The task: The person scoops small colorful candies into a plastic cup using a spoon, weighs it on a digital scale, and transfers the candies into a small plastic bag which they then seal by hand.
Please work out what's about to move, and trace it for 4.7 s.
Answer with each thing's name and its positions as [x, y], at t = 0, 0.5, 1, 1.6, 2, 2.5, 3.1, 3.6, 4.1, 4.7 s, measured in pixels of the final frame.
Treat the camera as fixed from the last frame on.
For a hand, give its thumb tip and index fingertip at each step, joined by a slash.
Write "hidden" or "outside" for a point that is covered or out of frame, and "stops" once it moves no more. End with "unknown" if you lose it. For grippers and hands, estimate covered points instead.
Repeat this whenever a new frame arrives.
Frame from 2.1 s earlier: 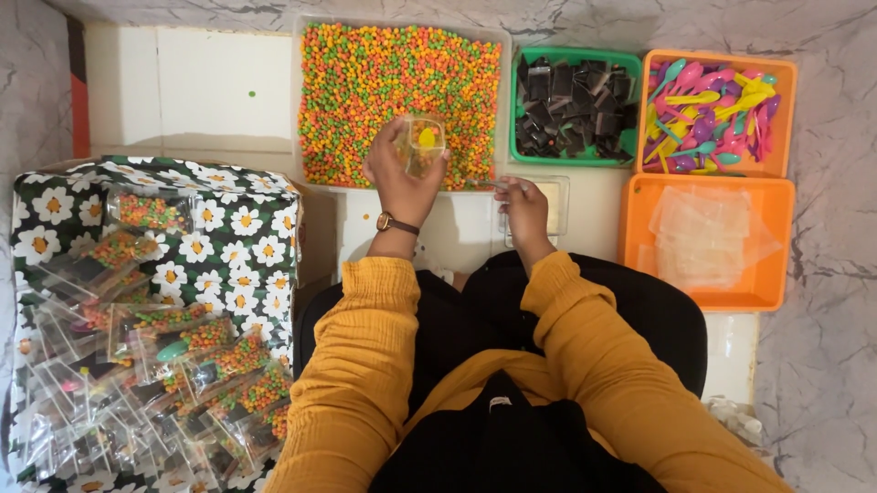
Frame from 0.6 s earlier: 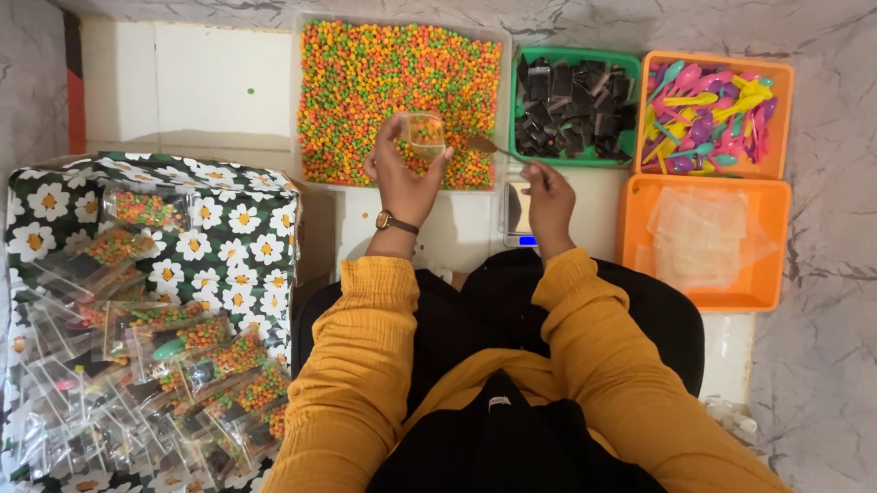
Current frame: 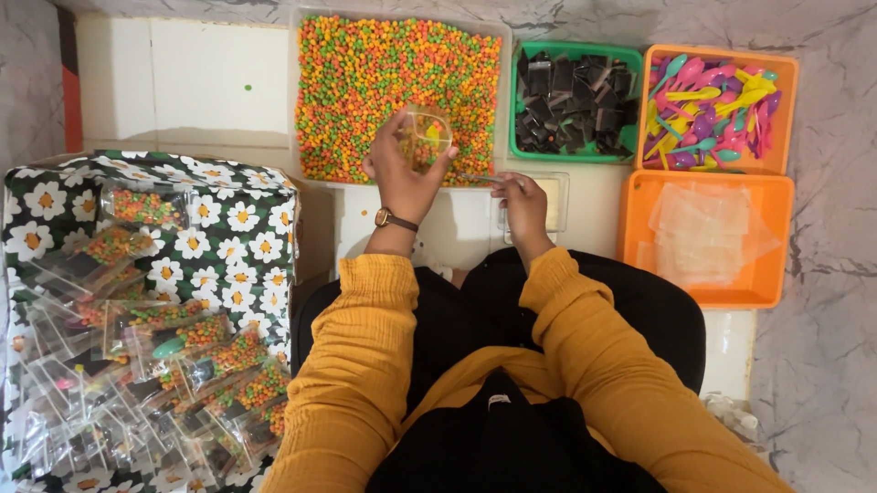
clear plastic bag with yellow spoon and candies: [426, 138] [429, 141] [444, 152] [436, 142] [425, 136] [430, 141] [433, 140] [435, 171] [463, 213] [509, 252]
metal spoon: [476, 178] [485, 168] [507, 142] [507, 132] [500, 147] [506, 155] [507, 132] [475, 167] stops
left hand: [450, 147]/[401, 111] [451, 151]/[410, 114] [462, 174]/[436, 134] [451, 158]/[417, 119] [438, 151]/[406, 113] [451, 153]/[413, 109] [446, 156]/[413, 112] [430, 151]/[441, 127] [487, 233]/[494, 202] [498, 264]/[516, 228]
right hand: [507, 179]/[502, 174] [520, 174]/[515, 167] [562, 146]/[553, 139] [562, 135]/[552, 131] [539, 159]/[534, 152] [547, 167]/[539, 160] [559, 148]/[551, 141] [518, 179]/[534, 152] [485, 221]/[485, 214] [527, 283]/[537, 258]

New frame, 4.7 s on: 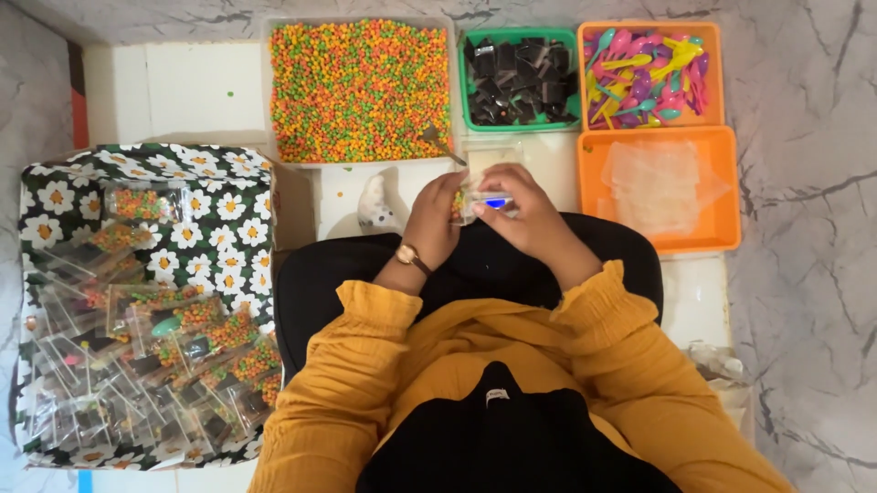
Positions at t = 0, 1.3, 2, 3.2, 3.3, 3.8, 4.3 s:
clear plastic bag with yellow spoon and candies: [469, 203] [507, 167] [507, 167] [462, 172] [446, 172] [462, 179] [471, 176]
small dark chocolate sachet: hidden hidden hidden hidden hidden [521, 75] [526, 114]
left hand: [458, 212]/[467, 172] [371, 217]/[353, 193] [368, 215]/[357, 200] [481, 183]/[455, 138] [468, 180]/[431, 141] [485, 188]/[446, 143] [488, 190]/[459, 139]
right hand: [475, 210]/[482, 188] [564, 165]/[579, 154] [591, 174]/[600, 164] [483, 167]/[484, 148] [508, 125]/[503, 111] [511, 95]/[514, 71] [541, 115]/[547, 96]

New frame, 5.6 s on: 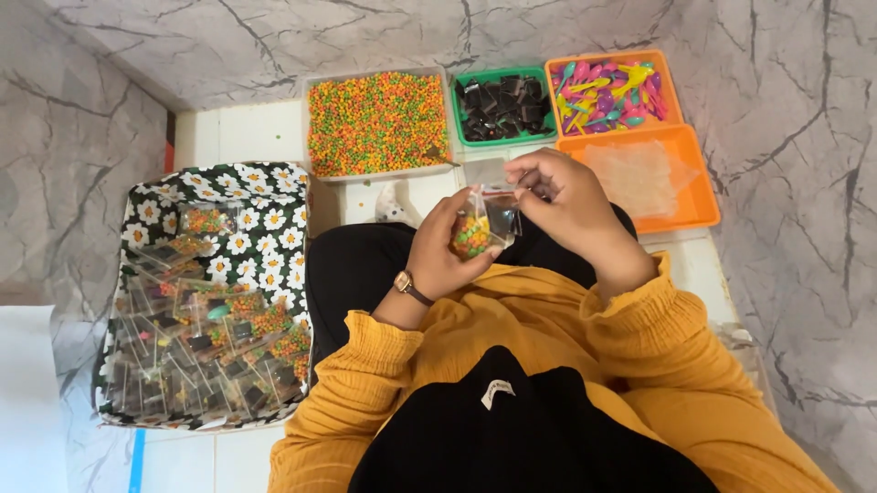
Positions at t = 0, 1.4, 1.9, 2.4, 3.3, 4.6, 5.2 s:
clear plastic bag with yellow spoon and candies: [480, 226] [494, 236] [497, 245] [496, 239] [487, 232] [504, 246] [502, 258]
small dark chocolate sachet: [502, 214] [510, 234] [513, 242] [510, 238] [498, 233] hidden [504, 241]
left hand: [496, 249]/[473, 187] [512, 257]/[494, 186] [515, 260]/[496, 199] [514, 252]/[490, 193] [511, 244]/[481, 188] [497, 226]/[501, 217] [483, 218]/[497, 214]
right hand: [519, 194]/[507, 170] [520, 218]/[520, 210] [511, 233]/[503, 223] [527, 224]/[507, 219] [505, 249]/[502, 237] [514, 231]/[520, 194] [516, 240]/[502, 222]

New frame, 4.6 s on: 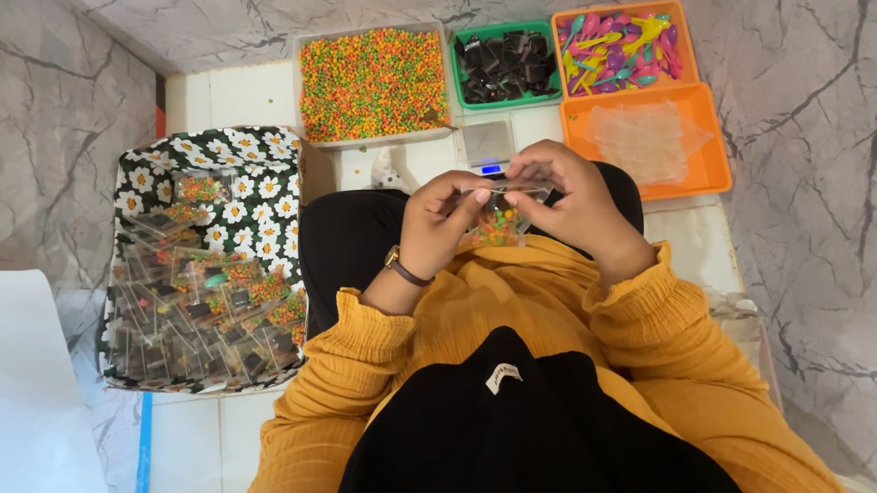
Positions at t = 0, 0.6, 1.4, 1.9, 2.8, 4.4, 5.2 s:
clear plastic bag with yellow spoon and candies: [499, 215] [496, 228] [497, 223] [498, 223] [510, 200] [167, 223] [211, 212]
left hand: [489, 193]/[494, 184] [474, 184]/[489, 181] [489, 200]/[489, 186] [496, 205]/[495, 194] [488, 201]/[487, 187] [202, 225]/[183, 197] [273, 204]/[256, 187]
right hand: [507, 199]/[513, 159] [507, 208]/[493, 188] [512, 199]/[506, 195] [507, 201]/[503, 201] [494, 246]/[498, 153] unknown

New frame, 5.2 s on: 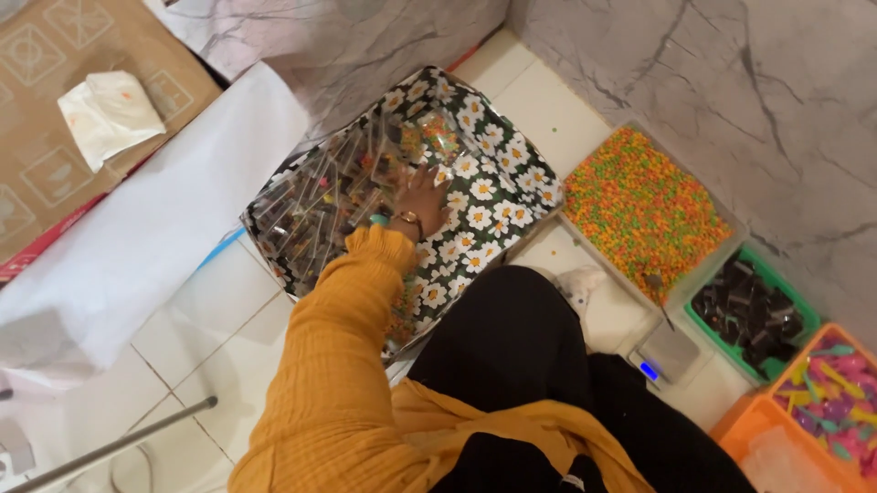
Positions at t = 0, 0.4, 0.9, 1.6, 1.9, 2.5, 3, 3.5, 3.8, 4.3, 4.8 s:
clear plastic zip bag: hidden hidden hidden hidden outside outside outside outside outside [712, 469] [740, 457]
left hand: [450, 209]/[448, 181] [529, 265]/[534, 257] [534, 277]/[529, 271] [543, 287]/[525, 279] [591, 319]/[579, 307] outside outside outside outside/[725, 425] [668, 420]/[650, 437] outside/[758, 443]
right hand: [795, 488]/[809, 468] [805, 466]/[818, 463] [763, 461]/[762, 454] [793, 446]/[798, 445] outside outside outside outside outside outside [753, 473]/[751, 480]

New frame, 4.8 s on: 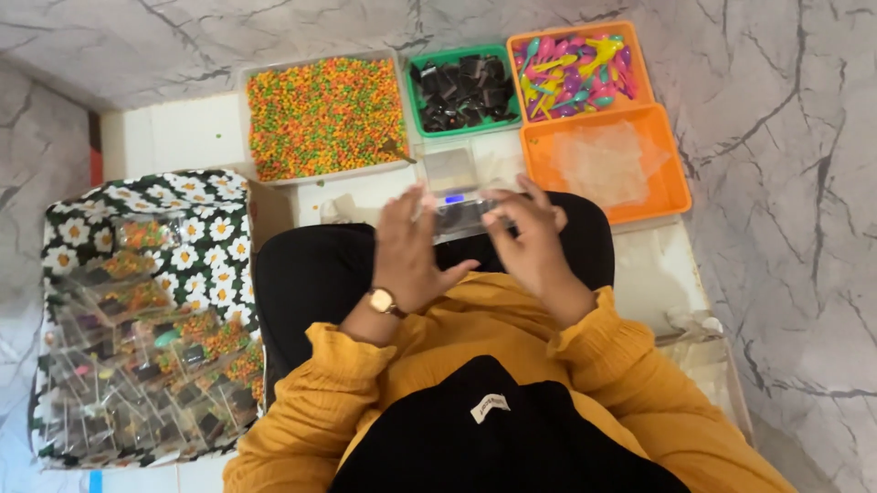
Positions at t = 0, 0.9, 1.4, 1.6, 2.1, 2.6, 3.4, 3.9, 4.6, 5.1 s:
clear plastic zip bag: [459, 214] [394, 134] [397, 144] [402, 142] [412, 145] [408, 141] [398, 136] [405, 141] [421, 168] [422, 168]
small teal plastic spoon: hidden hidden [541, 95] [546, 98] [479, 114] [419, 146] [418, 153] [420, 155] [428, 183] [424, 172]
left hand: [474, 256]/[429, 196] [415, 155]/[383, 113] [416, 161]/[384, 125] [422, 160]/[392, 123] [423, 167]/[402, 123] [423, 164]/[400, 122] [417, 156]/[417, 125] [419, 167]/[420, 129] [428, 193]/[436, 150] [424, 182]/[428, 139]
right hand: [485, 214]/[491, 219] [502, 114]/[505, 100] [548, 106]/[548, 112] [561, 107]/[567, 117] [468, 135]/[467, 119] [418, 157]/[412, 132] [417, 168]/[423, 155] [428, 157]/[425, 156] [439, 188]/[443, 182] [439, 177]/[439, 173]

